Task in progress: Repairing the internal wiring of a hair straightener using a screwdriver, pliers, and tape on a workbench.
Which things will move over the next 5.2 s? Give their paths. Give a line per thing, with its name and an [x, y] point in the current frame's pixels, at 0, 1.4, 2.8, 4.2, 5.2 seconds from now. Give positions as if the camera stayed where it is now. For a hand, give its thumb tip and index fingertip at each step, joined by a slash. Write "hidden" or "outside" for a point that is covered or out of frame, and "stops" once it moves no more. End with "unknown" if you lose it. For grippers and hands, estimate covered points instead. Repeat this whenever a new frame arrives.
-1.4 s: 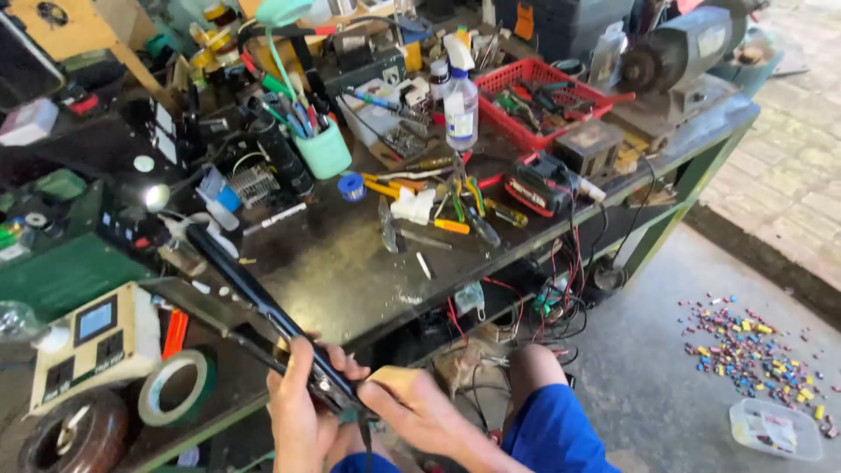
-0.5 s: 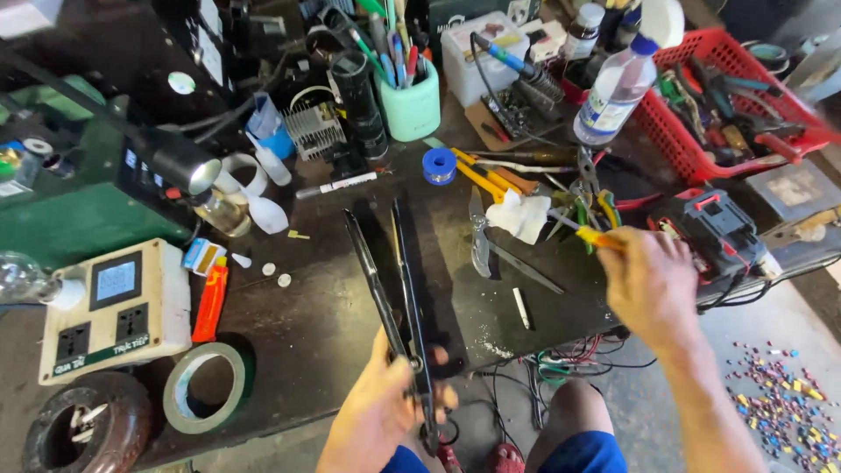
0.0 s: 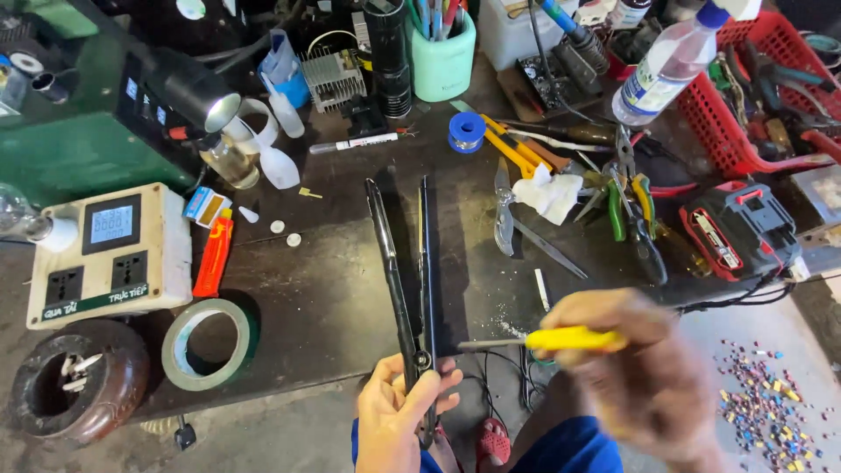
black hair straightener: [409, 296] [415, 281] stops
yellow-handled screwdriver: [559, 340] [511, 344] [520, 337] [527, 352] [543, 343]
right hand: [577, 360]/[584, 321] [508, 352]/[518, 321] [515, 343]/[528, 315] [491, 363]/[497, 335] [498, 352]/[522, 330]

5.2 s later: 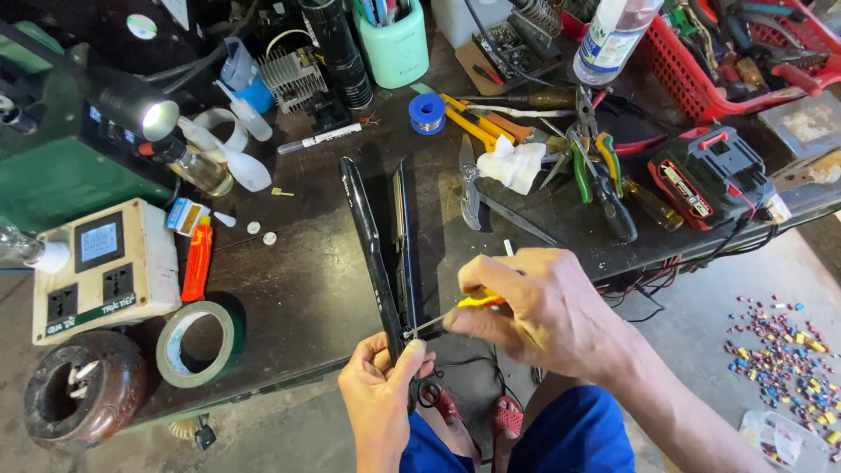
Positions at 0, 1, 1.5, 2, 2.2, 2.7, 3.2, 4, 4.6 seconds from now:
black hair straightener: [386, 260] [339, 191] [344, 193] [338, 194] [337, 193] [341, 197] [324, 213] [324, 205] [327, 206]
yellow-handled screwdriver: [473, 302] [423, 263] [435, 260] [422, 259] [414, 265] [404, 251] [430, 215] [422, 247] [422, 245]
left hand: [418, 343]/[403, 340] [349, 278]/[330, 270] [352, 279]/[326, 269] [350, 278]/[330, 273] [349, 285]/[331, 273] [344, 287]/[332, 276] [333, 286]/[327, 276] [329, 278]/[325, 261] [333, 278]/[322, 258]
right hand: [449, 319]/[475, 296] [424, 263]/[432, 272] [417, 266]/[416, 278] [358, 265]/[362, 250] [345, 269]/[346, 261] [365, 265]/[371, 266] [346, 225]/[352, 188] [335, 266]/[336, 219] [365, 261]/[339, 254]

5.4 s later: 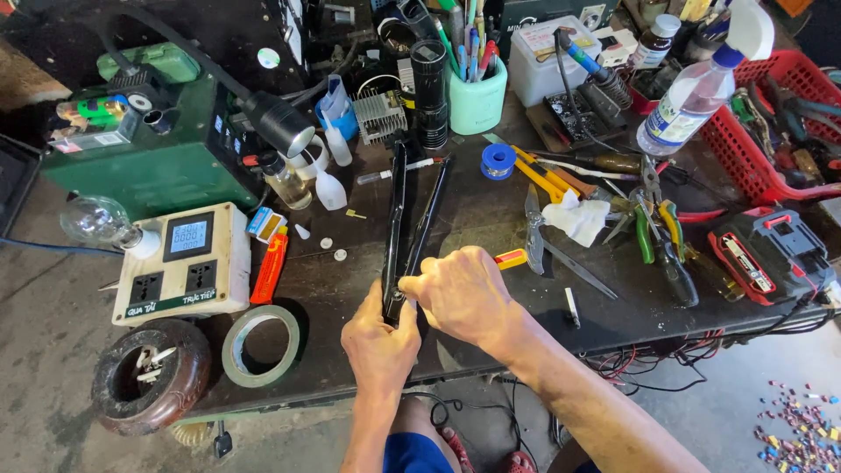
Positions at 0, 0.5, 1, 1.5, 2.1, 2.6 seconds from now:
yellow-handled screwdriver: [484, 268] [480, 265] [480, 261] [460, 274] [507, 278] [464, 301]
left hand: [400, 307]/[400, 287] [403, 299]/[398, 279] [404, 310]/[381, 275] [410, 304]/[398, 296] [409, 296]/[393, 283] [365, 290]/[387, 316]
right hand: [432, 289]/[430, 299] [427, 288]/[428, 301] [434, 292]/[432, 302] [405, 293]/[402, 304] [411, 277]/[423, 274] [392, 301]/[402, 303]

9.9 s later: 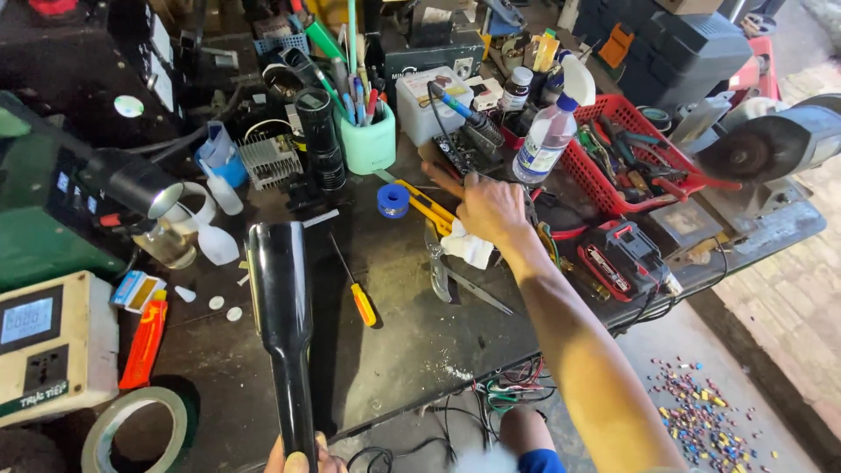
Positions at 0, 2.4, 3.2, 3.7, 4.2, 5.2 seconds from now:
black hair straightener: [286, 335] hidden hidden [293, 426] [305, 357] [307, 345]
wooden-handled brush: [463, 210] [667, 325] [567, 358] [413, 429] hidden hidden
right hand: [470, 195]/[475, 195] [646, 352]/[665, 352] [547, 355]/[552, 351] [409, 394]/[409, 412] [385, 414]/[383, 414] [315, 396]/[312, 378]

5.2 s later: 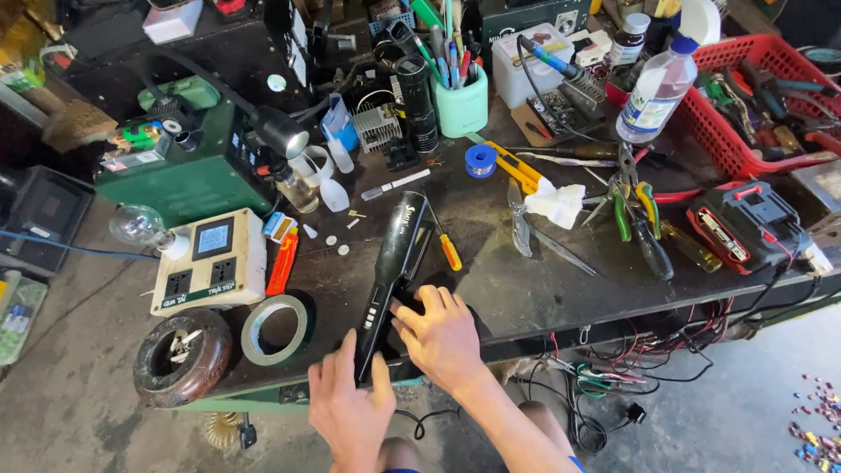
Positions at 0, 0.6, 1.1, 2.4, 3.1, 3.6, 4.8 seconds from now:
black hair straightener: [392, 279] [388, 276] [390, 290] [382, 293] [382, 290] [384, 270] [414, 283]
yellow-handled screwdriver: [447, 246] [447, 246] [447, 246] [447, 246] [447, 246] [455, 241] [505, 250]
left hand: [373, 356]/[353, 334] [381, 340]/[360, 335] [396, 330]/[400, 345] [395, 342]/[390, 351] [382, 337]/[382, 356] [422, 305]/[409, 290] [445, 332]/[450, 288]
right hand: [396, 320]/[394, 306] [397, 322]/[393, 303] [403, 320]/[414, 307] [409, 312]/[410, 317] [409, 311]/[413, 308] [461, 254]/[472, 260] [522, 255]/[520, 240]

